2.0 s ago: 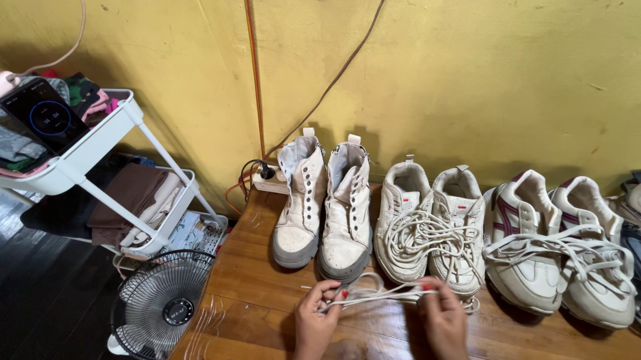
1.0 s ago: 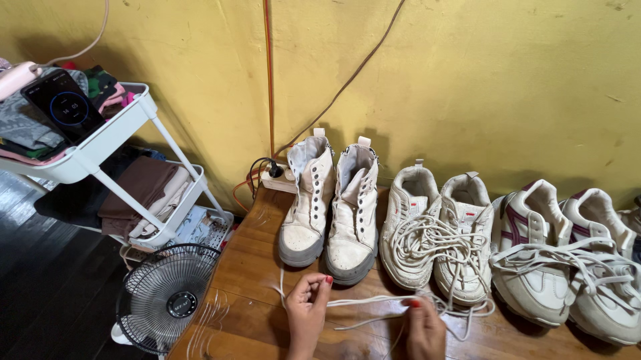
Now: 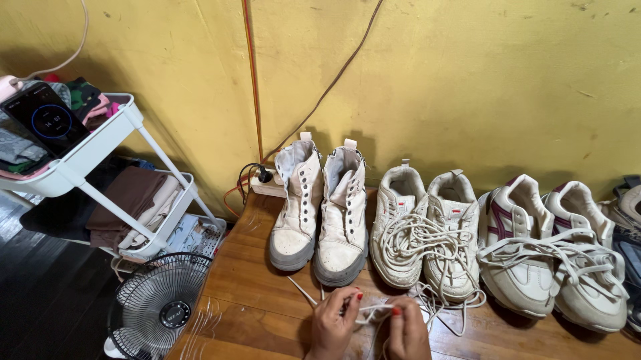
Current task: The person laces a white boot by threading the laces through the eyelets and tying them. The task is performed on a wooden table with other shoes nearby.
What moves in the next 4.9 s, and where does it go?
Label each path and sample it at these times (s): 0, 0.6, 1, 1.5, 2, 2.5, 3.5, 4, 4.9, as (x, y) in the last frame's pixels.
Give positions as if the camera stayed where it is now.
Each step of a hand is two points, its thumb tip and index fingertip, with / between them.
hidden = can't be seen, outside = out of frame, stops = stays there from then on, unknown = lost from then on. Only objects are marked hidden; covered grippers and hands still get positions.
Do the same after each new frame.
white boot with grey sole: (295, 208) (295, 208) (295, 208) (295, 208) (295, 208) (295, 208) (295, 208) (294, 198) (275, 276)
white shoelace: (373, 311) (370, 335) (363, 312) (424, 311) (426, 345) (421, 330) (392, 330) (364, 310) (386, 334)
white shoelace: (441, 305) (427, 310) (431, 304) (499, 331) (546, 342) (582, 350) stops
left hand: (356, 294)/(357, 290) (318, 281)/(313, 274) (381, 316)/(389, 306) (305, 285)/(305, 267) (267, 291)/(260, 276) (418, 352)/(413, 340) (332, 248)/(320, 229) (316, 205)/(311, 211) (297, 297)/(298, 297)
right hand: (396, 309)/(391, 306) (468, 304)/(465, 298) (403, 329)/(404, 320) (573, 312)/(555, 312) (575, 312)/(610, 303) (457, 327)/(448, 305) (451, 356)/(442, 309) (370, 336)/(373, 319) (410, 335)/(414, 328)

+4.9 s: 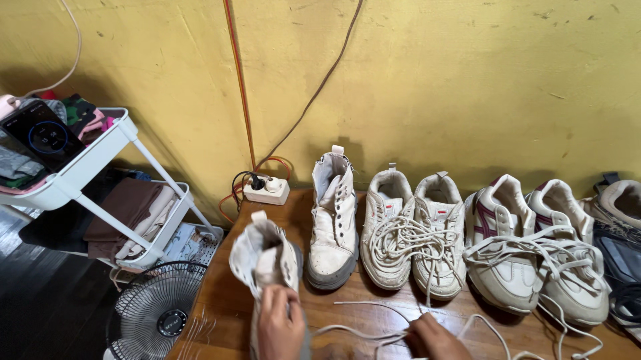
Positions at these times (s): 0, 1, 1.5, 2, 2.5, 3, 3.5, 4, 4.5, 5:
white boot with grey sole: (268, 282) (379, 332) (378, 357) (378, 357) (378, 357) (378, 357) (378, 357) (378, 357) (379, 349) (377, 349)
white shoelace: (381, 337) (455, 342) outside outside outside outside (475, 359) (482, 350) (487, 358) (485, 359)
left hand: (291, 303)/(292, 302) outside/(423, 357) outside outside outside outside outside outside outside outside
right hand: (404, 337)/(408, 330) (471, 328)/(465, 319) outside outside/(504, 358) outside outside/(528, 345) outside/(474, 341) outside outside outside

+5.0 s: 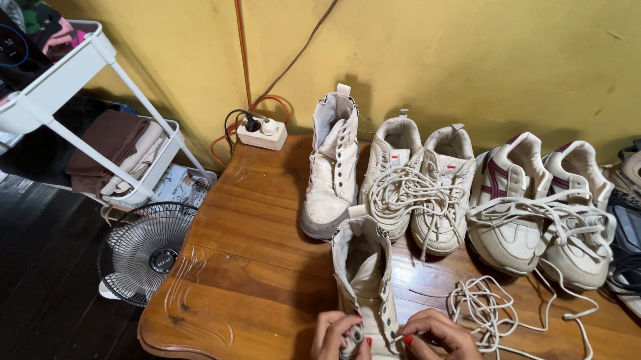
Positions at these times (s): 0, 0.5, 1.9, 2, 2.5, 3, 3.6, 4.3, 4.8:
white shoelace: (473, 315) (473, 315) (461, 328) (454, 335) (351, 292) (429, 325) (387, 291) (378, 298) (366, 324)
left hand: (362, 341)/(357, 320) (367, 344)/(353, 331) (392, 352)/(381, 330) (426, 348)/(415, 331) (266, 288)/(265, 282) (445, 343)/(426, 309) (372, 307)/(378, 303) (424, 332)/(417, 320) (320, 341)/(323, 337)
right hand: (410, 339)/(405, 333) (398, 345)/(402, 340) (455, 319)/(441, 294) (440, 323)/(427, 295) (500, 297)/(489, 278) (455, 319)/(441, 290) (471, 309)/(457, 288) (464, 335)/(453, 319) (495, 332)/(480, 306)

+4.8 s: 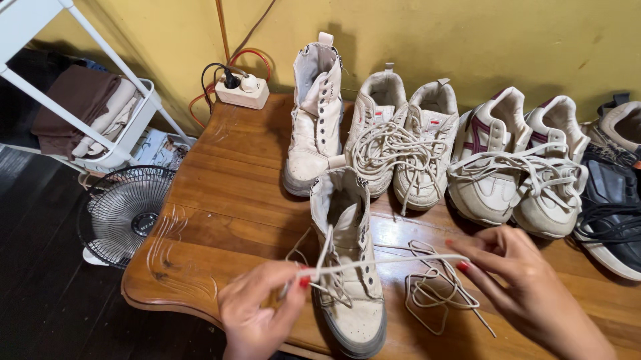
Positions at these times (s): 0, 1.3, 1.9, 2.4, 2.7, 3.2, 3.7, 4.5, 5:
white shoelace: (346, 267) (276, 293) (275, 291) (274, 290) stops
left hand: (300, 280)/(303, 276) (327, 296)/(330, 285) (330, 293)/(332, 284) (332, 290)/(334, 282) (333, 290)/(330, 283) (333, 291)/(331, 286) (335, 292)/(339, 281) (352, 278)/(357, 266) (350, 278)/(357, 261)
right hand: (468, 271)/(456, 249) (385, 293)/(388, 284) (386, 293)/(388, 286) (383, 291)/(383, 283) (381, 290)/(381, 282) (381, 290)/(384, 282) (381, 289)/(384, 277) (398, 297)/(379, 265) (370, 275)/(367, 260)

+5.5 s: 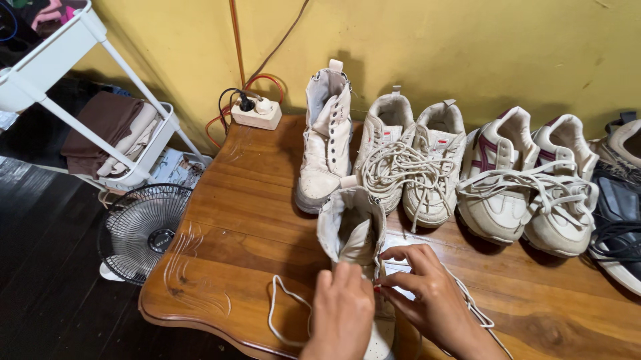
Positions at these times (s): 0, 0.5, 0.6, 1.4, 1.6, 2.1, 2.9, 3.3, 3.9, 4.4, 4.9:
white boot with grey sole: (359, 270) (353, 282) (353, 282) (353, 282) (353, 282) (353, 282) (353, 282) (353, 282) (344, 280) (360, 276) (411, 291)
white shoelace: (286, 303) (375, 246) (378, 245) (369, 202) (367, 187) (375, 221) (369, 245) (360, 224) (349, 220) (355, 222) (400, 242)
left hand: (363, 295)/(358, 285) (369, 216)/(374, 213) (368, 209)/(376, 207) (376, 142)/(392, 144) (357, 70)/(376, 71) (369, 235)/(370, 188) (373, 242)/(384, 239) (363, 176)/(377, 180) (353, 128)/(381, 143) (345, 174)/(367, 176) (379, 196)/(392, 212)
right hand: (385, 293)/(382, 283) (394, 233)/(388, 228) (399, 228)/(393, 229) (379, 211)/(346, 193) (371, 247)/(349, 244) (378, 228)/(359, 234) (375, 285)/(362, 237) (361, 276)/(354, 252) (366, 231)/(366, 227) (406, 214)/(410, 226) (447, 246)/(455, 260)

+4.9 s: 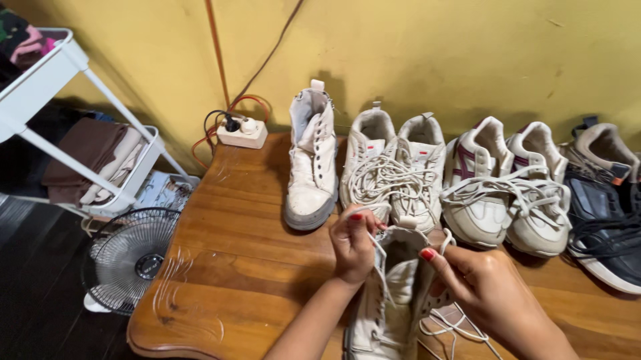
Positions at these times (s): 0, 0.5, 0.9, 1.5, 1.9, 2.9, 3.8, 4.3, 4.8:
white boot with grey sole: (391, 305) (410, 306) (413, 314) (398, 299) (364, 304) (325, 254) (310, 253) stops
white boot with grey sole: (312, 160) (312, 160) (312, 160) (312, 160) (305, 157) (228, 153) stops
white shoelace: (383, 255) (410, 252) (444, 221) (406, 230) (353, 251) (322, 170) (333, 144) (301, 264) (301, 269)
left hand: (359, 212)/(374, 226) (410, 201)/(414, 213) (446, 198)/(451, 196) (345, 195)/(330, 167) (321, 219)/(301, 186) (327, 245)/(312, 221) (316, 152)/(329, 148) (15, 76)/(53, 68) (58, 189)/(82, 163)
right hand: (427, 256)/(436, 269) (451, 256)/(441, 267) (451, 250)/(442, 256) (426, 231)/(415, 229) (372, 261)/(375, 257) (329, 177)/(337, 179) (373, 120)/(353, 113) unknown

